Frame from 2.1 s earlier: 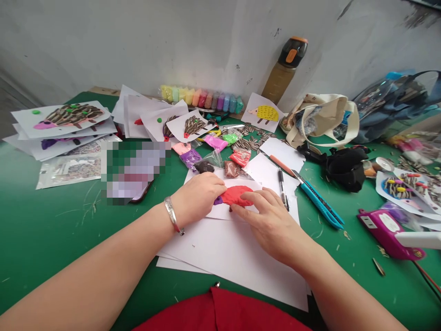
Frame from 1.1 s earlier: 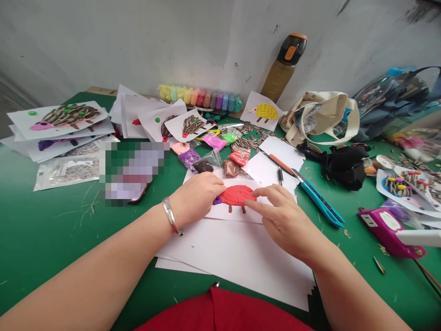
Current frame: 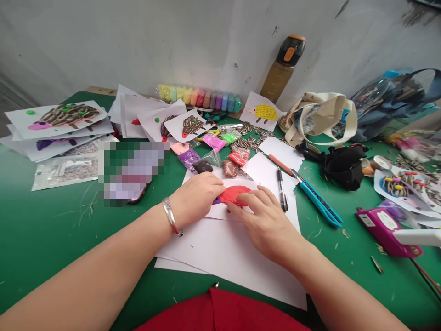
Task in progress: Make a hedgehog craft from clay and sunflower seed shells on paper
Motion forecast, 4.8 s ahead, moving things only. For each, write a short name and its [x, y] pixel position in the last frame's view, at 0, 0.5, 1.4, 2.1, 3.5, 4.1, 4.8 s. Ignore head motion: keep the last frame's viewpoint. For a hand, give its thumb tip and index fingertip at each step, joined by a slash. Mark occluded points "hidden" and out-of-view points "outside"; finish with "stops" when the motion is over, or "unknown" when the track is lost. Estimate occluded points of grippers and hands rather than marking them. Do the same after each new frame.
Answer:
left hand: [212, 193]/[219, 202] [213, 193]/[220, 202] [212, 193]/[223, 201] [213, 194]/[222, 200] [213, 192]/[226, 194] stops
right hand: [247, 213]/[229, 208] [243, 212]/[229, 213] [240, 211]/[221, 206] [233, 211]/[213, 204] [263, 201]/[244, 197] [266, 204]/[245, 198] [271, 211]/[246, 207]

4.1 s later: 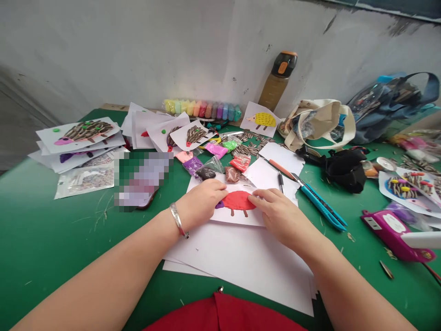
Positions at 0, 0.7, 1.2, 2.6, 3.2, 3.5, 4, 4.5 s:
right hand: [268, 208]/[247, 203] [273, 215]/[248, 211] [272, 213]/[248, 208] [267, 210]/[244, 201] [267, 217]/[240, 205] stops

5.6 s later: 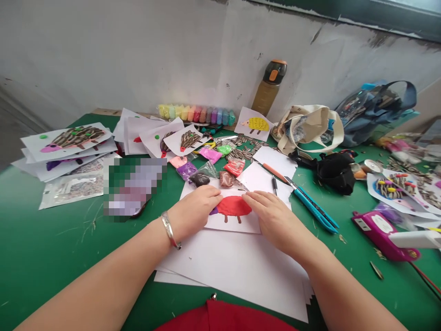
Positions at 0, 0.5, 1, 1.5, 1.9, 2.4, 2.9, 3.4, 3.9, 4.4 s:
left hand: [209, 204]/[227, 201] [209, 203]/[225, 205] [210, 201]/[227, 196] [206, 167]/[217, 178] [203, 165]/[218, 178] [210, 169]/[220, 180] [215, 172]/[220, 179] [221, 187]/[222, 184] stops
right hand: [265, 213]/[242, 199] [262, 215]/[236, 196] [250, 208]/[230, 199] [244, 209]/[229, 202] [244, 211]/[228, 201] [240, 213]/[223, 207] [249, 202]/[232, 195] [259, 193]/[245, 194] [257, 201]/[238, 200] [252, 208]/[241, 198]

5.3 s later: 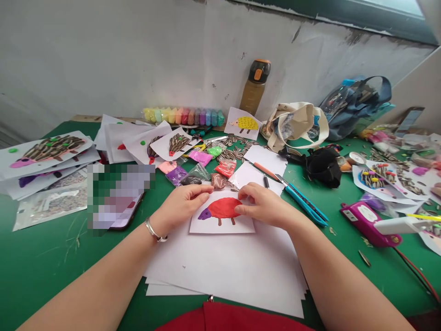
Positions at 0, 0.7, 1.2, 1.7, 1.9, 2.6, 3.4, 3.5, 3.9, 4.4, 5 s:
white paper card with red clay hedgehog: [222, 211] [222, 211] [222, 212] [220, 212] [220, 212] [220, 207] [229, 209] [229, 209] [230, 212] [228, 214] [223, 221]
small bag of black clay: [194, 178] [194, 178] [194, 178] [194, 178] [194, 178] [194, 178] [194, 178] [194, 178] [194, 178] [194, 178] [184, 180]
small bag of red clay: [225, 167] [225, 167] [225, 167] [209, 171] stops
left hand: [212, 195]/[214, 190] [212, 194]/[214, 190] [211, 195]/[214, 191] [205, 194]/[216, 187] [206, 196]/[215, 189] [205, 201]/[214, 201] [206, 204]/[217, 204] [206, 205]/[217, 205] [208, 209]/[216, 212] [209, 209]/[216, 211] [188, 184]/[190, 168]
right hand: [235, 209]/[239, 204] [237, 200]/[241, 204] [246, 190]/[242, 195] [227, 176]/[211, 169] [234, 175]/[221, 169] [239, 191]/[235, 195] [249, 192]/[250, 195] [253, 186]/[253, 192] [240, 199]/[234, 199] [234, 202]/[229, 206] [234, 196]/[229, 201]

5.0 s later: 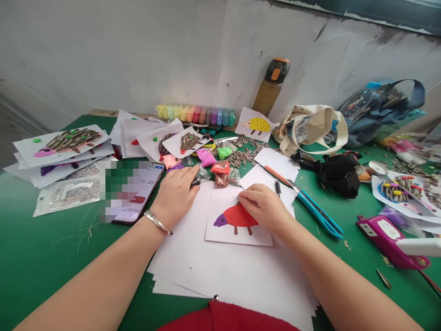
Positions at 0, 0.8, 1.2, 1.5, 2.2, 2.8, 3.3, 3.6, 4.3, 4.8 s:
small bag of black clay: [196, 179] [219, 186] [216, 197] [216, 205] [215, 211] [215, 207] [217, 209] stops
left hand: [198, 183]/[200, 167] [223, 199]/[218, 164] [228, 206]/[229, 190] [227, 205]/[222, 209] [228, 206]/[225, 208] [226, 211]/[227, 204] [229, 215]/[231, 209] [230, 217]/[234, 207] [227, 215]/[233, 195] [231, 218]/[238, 202]
right hand: [244, 198]/[238, 203] [233, 187]/[231, 193] [226, 198]/[231, 205] [232, 195]/[234, 203] [229, 205]/[231, 210] [230, 208]/[236, 209] [230, 215]/[235, 211] [232, 205]/[237, 205] [231, 211]/[229, 216] [233, 214]/[235, 222]

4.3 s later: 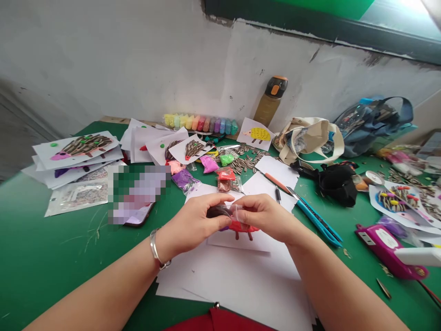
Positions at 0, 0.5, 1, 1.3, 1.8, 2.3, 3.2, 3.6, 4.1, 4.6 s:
small bag of black clay: [221, 212] [222, 213] [221, 210] [221, 209] [220, 211] [219, 210] [201, 179] stops
left hand: [230, 218]/[235, 199] [234, 221]/[241, 206] [232, 217]/[233, 199] [233, 213]/[233, 196] [231, 211]/[231, 194] [232, 205]/[232, 196] [204, 186]/[198, 162] [203, 185]/[208, 163] [220, 200]/[226, 196] [224, 212]/[224, 214]
right hand: [234, 214]/[232, 219] [235, 217]/[238, 225] [236, 212]/[236, 215] [243, 210]/[245, 213] [235, 212]/[227, 212] [237, 203]/[231, 208] [247, 183]/[247, 191] [249, 186]/[246, 183] [244, 186]/[250, 196] [249, 187]/[246, 182]

